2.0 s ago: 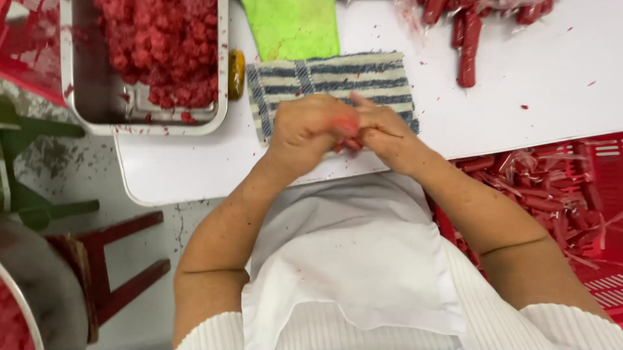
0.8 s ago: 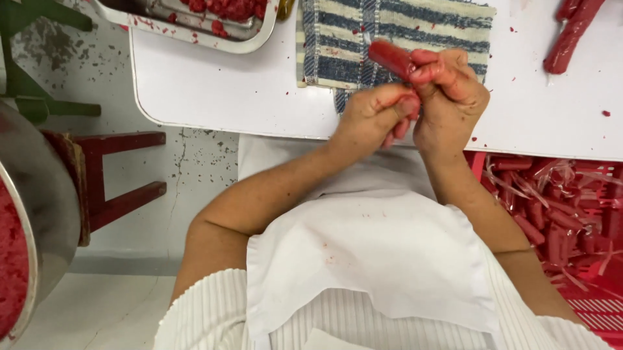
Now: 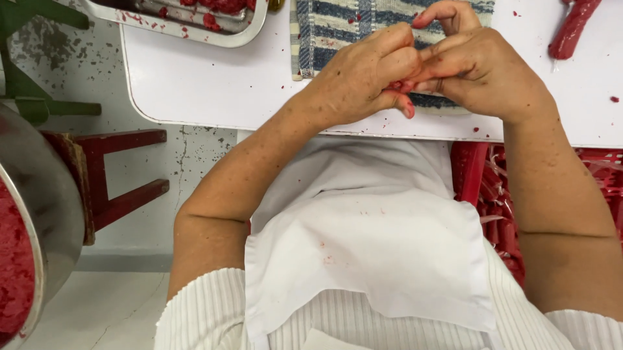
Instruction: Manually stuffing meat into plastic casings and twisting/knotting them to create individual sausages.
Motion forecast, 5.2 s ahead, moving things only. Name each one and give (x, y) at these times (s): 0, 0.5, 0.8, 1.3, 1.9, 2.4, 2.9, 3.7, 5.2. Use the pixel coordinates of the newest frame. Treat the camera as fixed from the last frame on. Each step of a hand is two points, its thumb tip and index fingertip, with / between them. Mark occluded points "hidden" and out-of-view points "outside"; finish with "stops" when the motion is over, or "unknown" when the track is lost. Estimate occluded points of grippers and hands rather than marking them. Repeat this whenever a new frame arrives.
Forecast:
red sausage in clear plastic casing: (401, 86) (417, 53) (419, 46) hidden hidden hidden hidden hidden hidden
red sausage in clear plastic casing: (572, 26) (572, 26) (572, 26) (572, 26) (572, 26) (505, 60) (446, 96) (401, 97) (238, 112)
left hand: (425, 113)/(401, 78) (411, 70)/(396, 32) (438, 48)/(437, 42) (441, 60)/(441, 65) (484, 102)/(504, 87) (488, 87)/(492, 13) (437, 100)/(446, 95) (408, 111)/(402, 104) (212, 96)/(247, 123)
right hand: (413, 85)/(405, 82) (429, 32)/(473, 9) (424, 56)/(410, 26) (424, 75)/(403, 49) (595, 58)/outside (595, 12)/(553, 14) (496, 80)/(557, 21) (439, 67)/(448, 102) outside

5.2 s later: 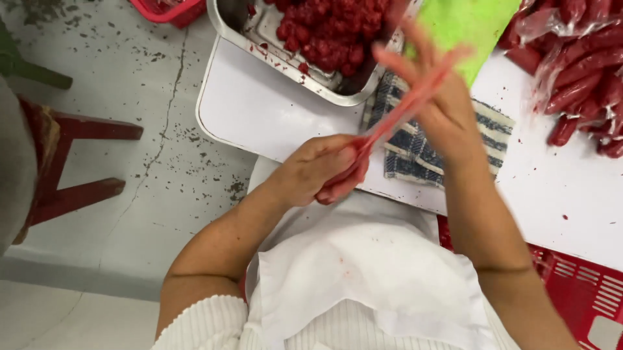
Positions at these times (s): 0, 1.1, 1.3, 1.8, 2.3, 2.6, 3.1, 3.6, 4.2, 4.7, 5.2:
red sausage in clear plastic casing: (349, 165) (462, 175) (463, 174) (464, 170) (436, 138) (429, 145) (438, 185) (443, 150) (427, 168) (406, 163) (388, 162)
right hand: (404, 66)/(374, 35) (492, 167)/(482, 174) (478, 160)/(473, 167) (474, 161)/(460, 173) (416, 157)/(413, 158) (415, 185)/(403, 176) (492, 190)/(495, 183) (476, 155)/(484, 148) (444, 149)/(460, 158) (432, 147)/(427, 152) (416, 141)/(411, 159)

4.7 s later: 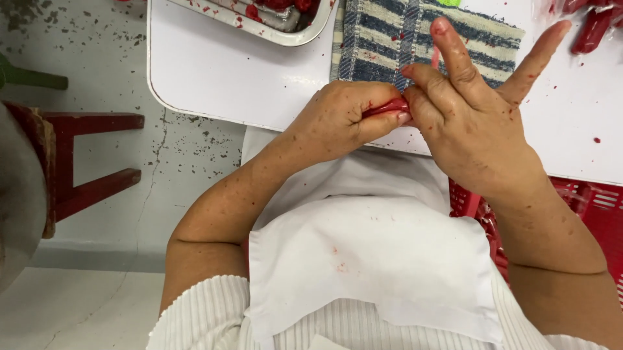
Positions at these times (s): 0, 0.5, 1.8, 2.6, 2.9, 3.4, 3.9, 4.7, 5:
red sausage in clear plastic casing: (387, 108) (369, 110) (276, 145) (442, 105) (470, 109) (428, 81) (423, 126) (440, 107) (442, 108)
left hand: (402, 114)/(370, 122) (372, 115)/(354, 119) (281, 150)/(295, 160) (496, 66)/(497, 79) (501, 84)/(487, 107) (390, 122)/(387, 137) (436, 126)/(440, 135) (447, 102)/(444, 112) (460, 115)/(440, 93)
right hand: (416, 84)/(413, 91) (399, 81)/(397, 104) unknown

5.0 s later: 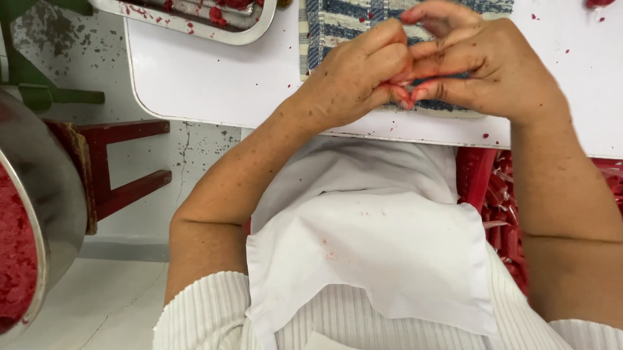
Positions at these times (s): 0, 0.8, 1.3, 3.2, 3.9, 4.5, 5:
red sausage in clear plastic casing: hidden hidden hidden (403, 93) (378, 99) (340, 108) (262, 121)
left hand: (422, 98)/(397, 76) (392, 48)/(385, 60) (409, 68)/(412, 73) (414, 105)/(418, 96) (399, 118)/(404, 77) (334, 110)/(323, 127) (282, 99)/(291, 118)
right hand: (414, 91)/(406, 74) (403, 66)/(389, 44) (395, 72)/(371, 54) (429, 106)/(439, 57) (401, 74)/(407, 94) (390, 84)/(400, 59) (275, 13)/outside

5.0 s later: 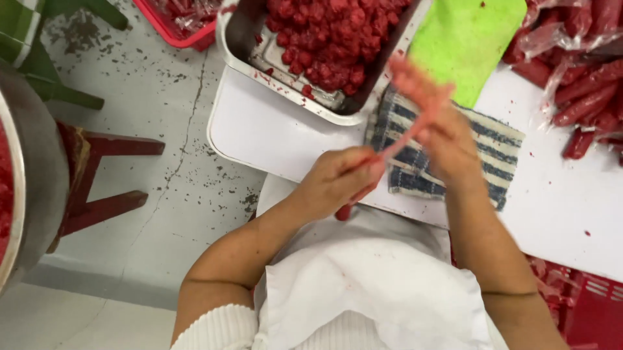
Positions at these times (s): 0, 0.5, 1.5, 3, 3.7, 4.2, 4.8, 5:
red sausage in clear plastic casing: (356, 191) (461, 189) (450, 233) (493, 184) hidden hidden hidden hidden
red sausage in clear plastic casing: hidden hidden hidden hidden hidden outside (464, 183) (450, 186)
left hand: (384, 180)/(380, 193) (510, 176)/(504, 186) (420, 191)/(436, 206) (484, 177)/(492, 167) (508, 221)/(537, 200) (496, 147)/(503, 126) (475, 196)/(469, 187) (460, 198)/(444, 197)
right hand: (409, 125)/(394, 94) (470, 184)/(460, 193) (481, 239)/(474, 237) (473, 175)/(499, 169) (576, 215)/(577, 213) outside (487, 175)/(484, 159) (464, 168)/(470, 181)

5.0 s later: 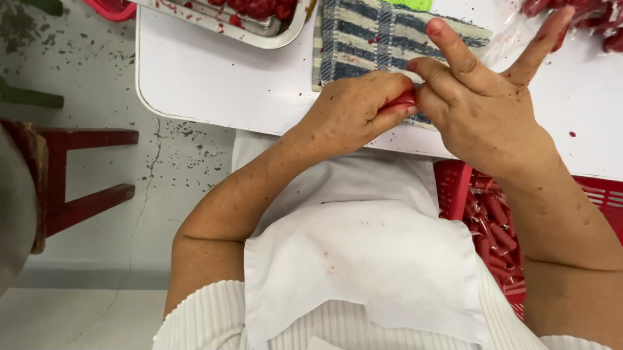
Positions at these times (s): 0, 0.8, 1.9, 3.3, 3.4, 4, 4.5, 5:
red sausage in clear plastic casing: (401, 100) (326, 140) (407, 99) (425, 52) (422, 60) (426, 71) (418, 76) hidden
left hand: (408, 107)/(393, 111) (336, 142)/(323, 153) (434, 53)/(441, 64) (433, 84)/(428, 101) (430, 91)/(423, 111) (431, 131)/(422, 103) (429, 98)/(405, 83) (440, 83)/(441, 86)
right hand: (416, 78)/(426, 93) (391, 101)/(409, 80) (419, 95)/(411, 110) (438, 70)/(436, 79) (442, 82)/(434, 97) (437, 78)/(434, 69) (426, 71)/(423, 72) (430, 88)/(422, 68)

